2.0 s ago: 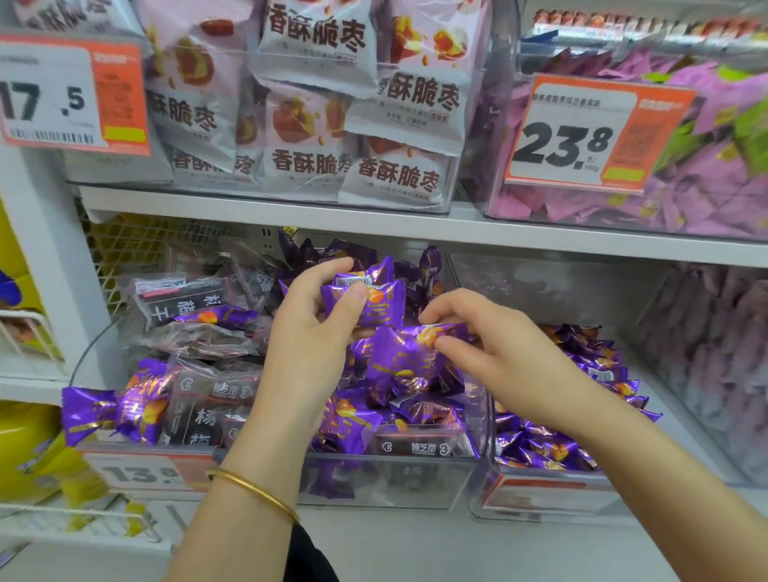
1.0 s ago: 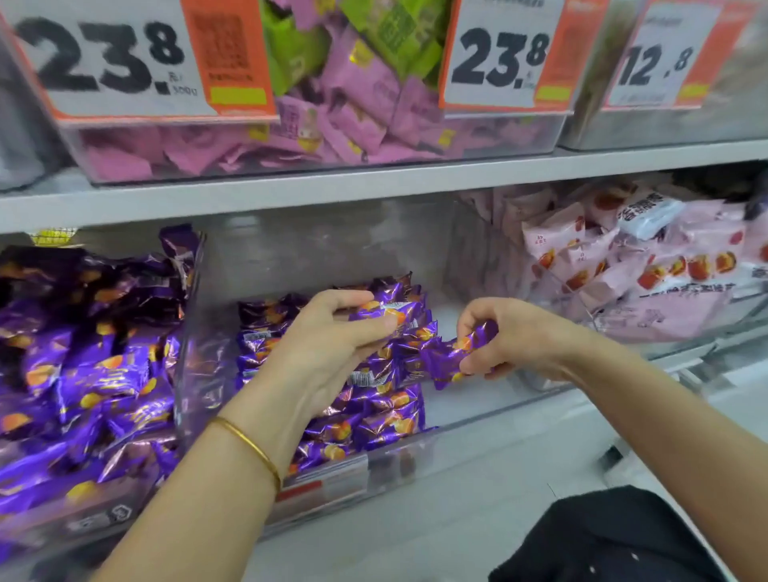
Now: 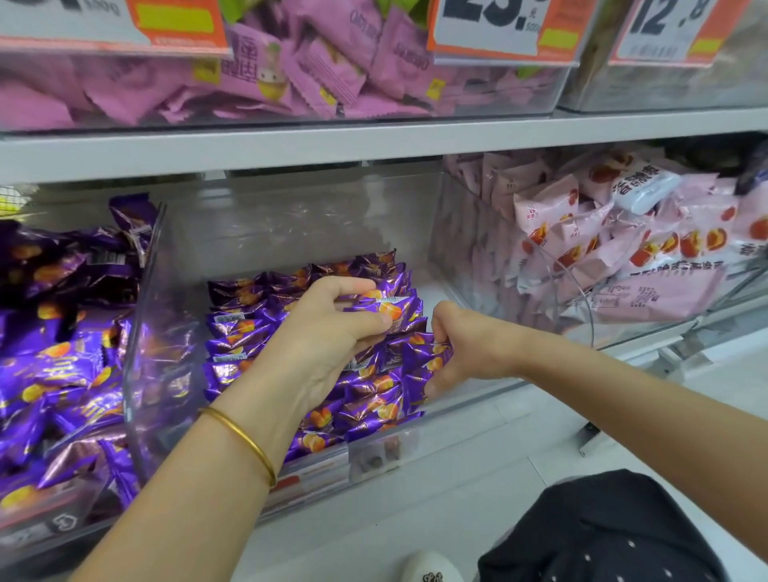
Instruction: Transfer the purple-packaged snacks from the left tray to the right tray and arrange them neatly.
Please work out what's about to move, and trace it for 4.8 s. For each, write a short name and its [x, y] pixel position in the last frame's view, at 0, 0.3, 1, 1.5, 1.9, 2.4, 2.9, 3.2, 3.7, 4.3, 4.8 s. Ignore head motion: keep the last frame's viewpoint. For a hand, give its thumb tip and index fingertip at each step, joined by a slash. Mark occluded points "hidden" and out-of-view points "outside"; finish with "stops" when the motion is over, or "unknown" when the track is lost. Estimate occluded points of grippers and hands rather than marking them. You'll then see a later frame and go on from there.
purple snack packet: [426, 359] [429, 360] [457, 375] [433, 385] [442, 388] stops
purple snack packet: hidden hidden hidden hidden hidden hidden outside outside outside [346, 282] [474, 320]
purple snack packet: hidden hidden hidden hidden hidden hidden hidden outside outside [290, 294] [425, 338]
left hand: [391, 320]/[380, 281] [394, 326]/[385, 289] [417, 325]/[406, 287] [404, 318]/[399, 290] [331, 281]/[339, 251] outside outside outside outside [255, 311]/[280, 269] [390, 330]/[419, 322]
right hand: [423, 395]/[439, 341] [432, 384]/[443, 335] [469, 391]/[442, 362] [448, 407]/[445, 361] [429, 321]/[432, 314] [35, 380]/[16, 332] outside/[3, 376] outside outside [323, 316]/[315, 275] [448, 331]/[459, 318]

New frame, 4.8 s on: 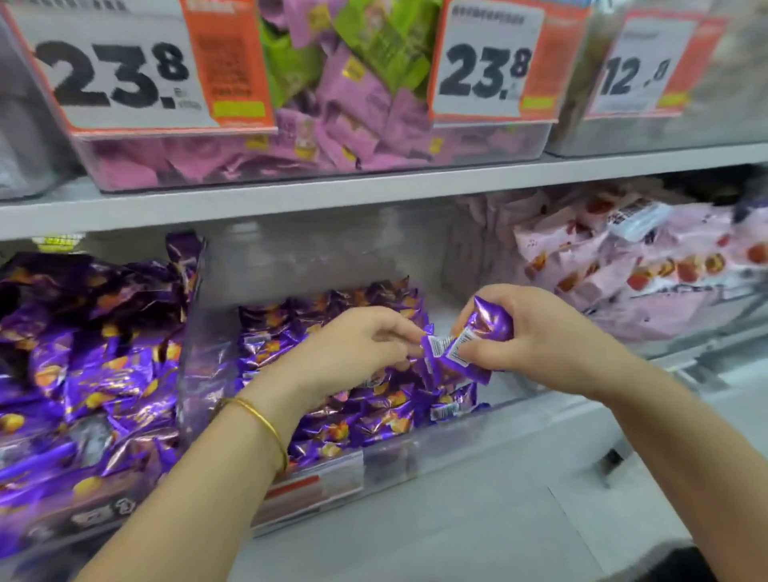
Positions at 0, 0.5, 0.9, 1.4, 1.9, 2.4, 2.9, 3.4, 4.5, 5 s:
purple snack packet: [478, 340] [475, 354] [477, 360] [483, 357] [475, 365] [473, 366] [474, 365] [475, 360] [467, 358] [464, 324]
purple snack packet: [434, 356] [439, 388] [449, 398] [462, 397] [464, 406] [465, 406] [465, 406] [465, 400] [453, 401] [446, 396]
left hand: [403, 349]/[429, 341] [423, 365]/[446, 358] [434, 379]/[452, 374] [462, 401]/[467, 399] [451, 414]/[474, 410] [448, 415]/[469, 414] [442, 414]/[471, 417] [411, 400]/[467, 422] [393, 399]/[464, 423] [375, 324]/[395, 308]
right hand: [454, 349]/[465, 337] [456, 362]/[464, 350] [459, 370]/[458, 359] [456, 347]/[466, 353] [449, 350]/[458, 355] [443, 352]/[456, 352] [446, 351]/[456, 358] [450, 349]/[462, 354] [444, 346]/[456, 355] [449, 332]/[461, 328]

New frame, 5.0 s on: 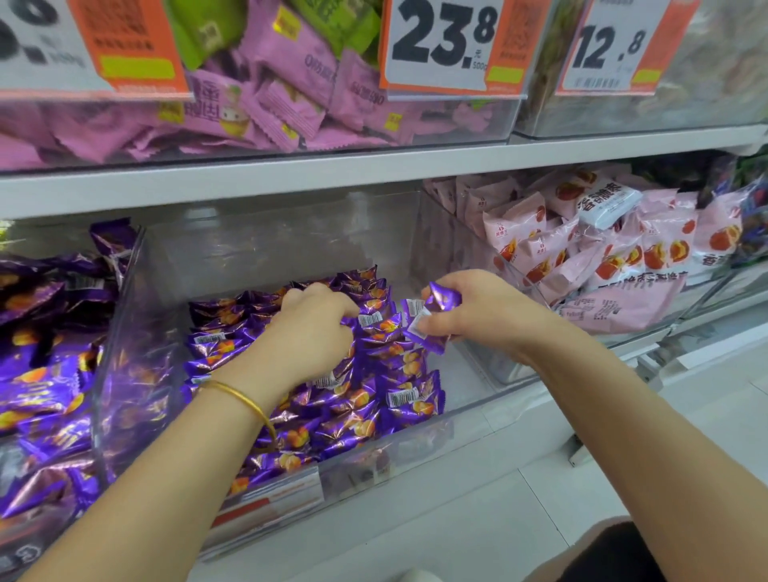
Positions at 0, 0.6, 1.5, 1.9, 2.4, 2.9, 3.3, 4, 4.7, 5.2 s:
purple snack packet: [431, 317] [393, 273] [392, 270] [392, 274] stops
purple snack packet: hidden hidden hidden hidden hidden hidden hidden hidden [77, 398] outside
left hand: [336, 319]/[359, 301] [376, 296]/[370, 274] [374, 296]/[368, 277] [373, 296]/[368, 278] [373, 296]/[368, 278] [334, 298]/[326, 273] outside outside outside outside
right hand: [414, 326]/[427, 321] [410, 261]/[400, 257] [409, 261]/[408, 249] [417, 266]/[407, 260] [414, 279]/[398, 254] [352, 287]/[350, 250] outside outside [76, 423]/[83, 383] outside

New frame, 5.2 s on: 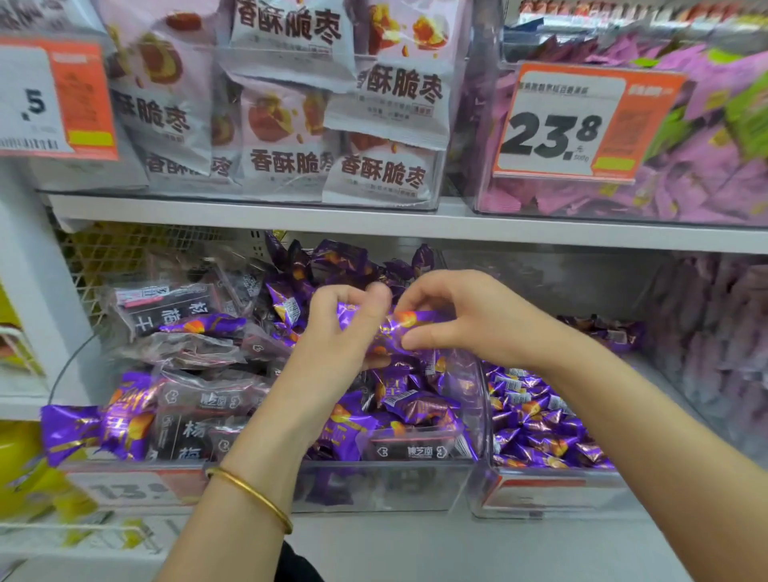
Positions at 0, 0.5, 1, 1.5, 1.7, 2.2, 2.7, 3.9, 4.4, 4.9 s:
purple snack packet: [356, 319] [342, 313] [402, 309] [640, 332] [656, 323] [644, 335] [630, 363] [630, 358] [635, 355] [644, 358]
purple snack packet: [414, 324] [383, 308] [450, 298] [663, 335] [674, 330] [656, 345] [648, 370] [644, 363] [647, 362] [666, 373]
purple snack packet: hidden [405, 394] [507, 321] [713, 348] [720, 332] [667, 360] [662, 377] [645, 382] [649, 382] [656, 388]
left hand: [400, 279]/[379, 295] [367, 287]/[352, 284] [435, 285]/[418, 280] [673, 326]/[638, 315] [683, 313]/[658, 319] [651, 337]/[654, 323] [639, 351]/[639, 347] [636, 355]/[634, 362] [654, 365]/[645, 362] [660, 370]/[653, 355]
right hand: [395, 345]/[396, 317] [412, 413]/[398, 383] [517, 298]/[502, 300] [708, 353]/[684, 341] [704, 352]/[704, 316] [672, 366]/[679, 337] [675, 376]/[668, 345] [678, 383]/[656, 355] [649, 401]/[648, 357] [683, 392]/[671, 368]

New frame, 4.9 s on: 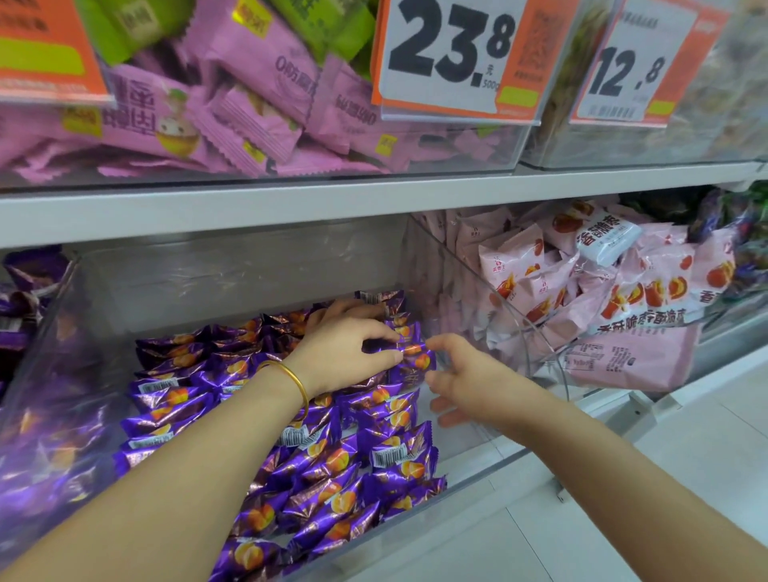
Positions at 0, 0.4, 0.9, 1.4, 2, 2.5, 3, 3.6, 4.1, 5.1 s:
purple snack packet: [413, 352] [413, 354] [411, 359] [401, 353] [398, 359] hidden hidden hidden hidden hidden
purple snack packet: hidden hidden hidden hidden hidden hidden outside outside outside [210, 369]
purple snack packet: hidden hidden hidden hidden hidden hidden hidden hidden outside [346, 376]
left hand: [406, 349]/[406, 330] [403, 343]/[404, 329] [373, 346]/[380, 334] [360, 368]/[373, 349] [346, 363]/[358, 345] [46, 409]/[107, 358] outside outside outside [232, 398]/[226, 326]
right hand: [423, 373]/[418, 343] [420, 388]/[396, 359] [435, 398]/[413, 351] [421, 374]/[403, 365] [382, 373]/[393, 352] [113, 435]/[79, 372] outside outside outside [274, 397]/[282, 368]

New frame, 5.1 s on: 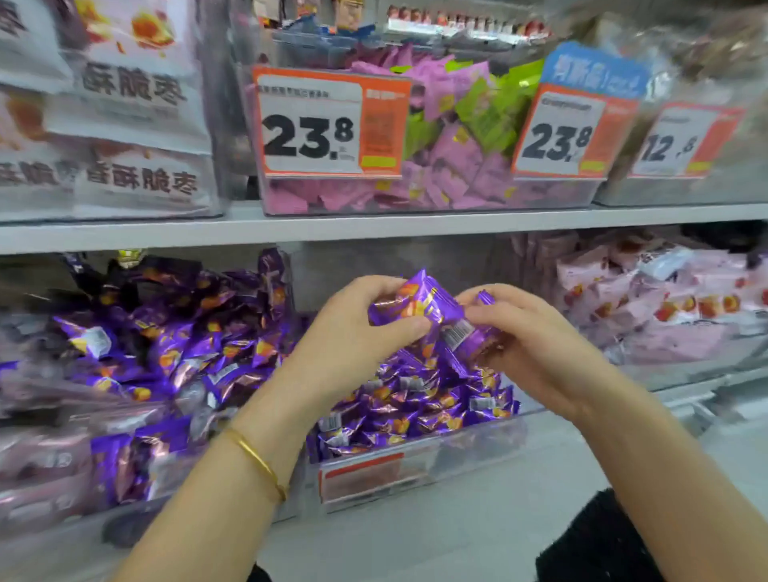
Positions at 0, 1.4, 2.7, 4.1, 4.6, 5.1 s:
purple snack packet: [416, 306] [511, 358] [525, 357] hidden hidden hidden
purple snack packet: [468, 332] [554, 373] [535, 380] hidden hidden hidden
purple snack packet: hidden hidden hidden [204, 361] [321, 322] [406, 336]
left hand: [431, 319]/[422, 286] [524, 365]/[508, 341] [527, 369]/[523, 370] [82, 378]/[100, 341] [166, 285]/[175, 270] [259, 316]/[242, 280]
right hand: [450, 322]/[451, 310] [558, 362]/[565, 344] [576, 356]/[567, 334] [200, 336]/[225, 315] [326, 305]/[302, 298] [402, 301]/[393, 332]

